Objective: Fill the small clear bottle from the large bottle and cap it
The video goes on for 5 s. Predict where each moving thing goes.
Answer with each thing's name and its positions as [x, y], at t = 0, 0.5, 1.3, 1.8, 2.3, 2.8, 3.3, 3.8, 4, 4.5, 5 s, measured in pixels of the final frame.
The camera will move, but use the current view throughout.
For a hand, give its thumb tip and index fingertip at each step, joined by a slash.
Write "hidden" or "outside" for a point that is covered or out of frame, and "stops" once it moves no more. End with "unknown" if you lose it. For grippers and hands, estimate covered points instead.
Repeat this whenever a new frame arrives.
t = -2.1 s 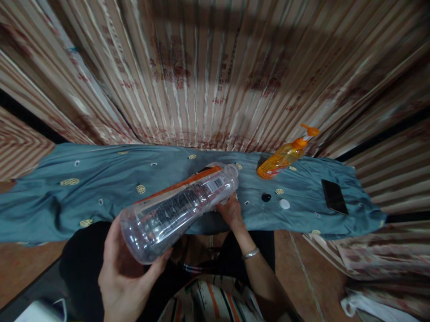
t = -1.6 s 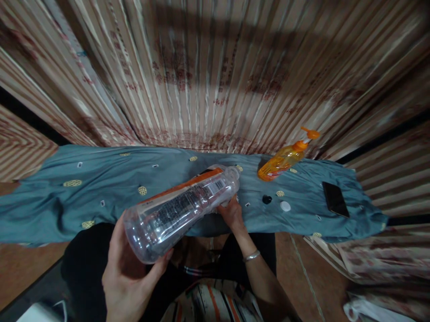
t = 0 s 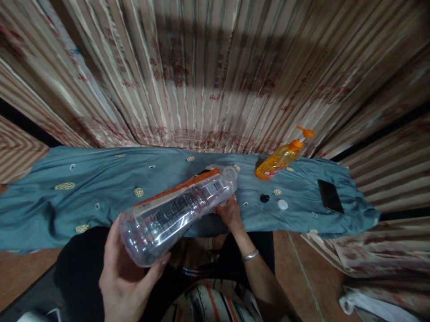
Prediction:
left hand: [168, 244]/[129, 213] [166, 245]/[122, 213] [167, 249]/[124, 218] stops

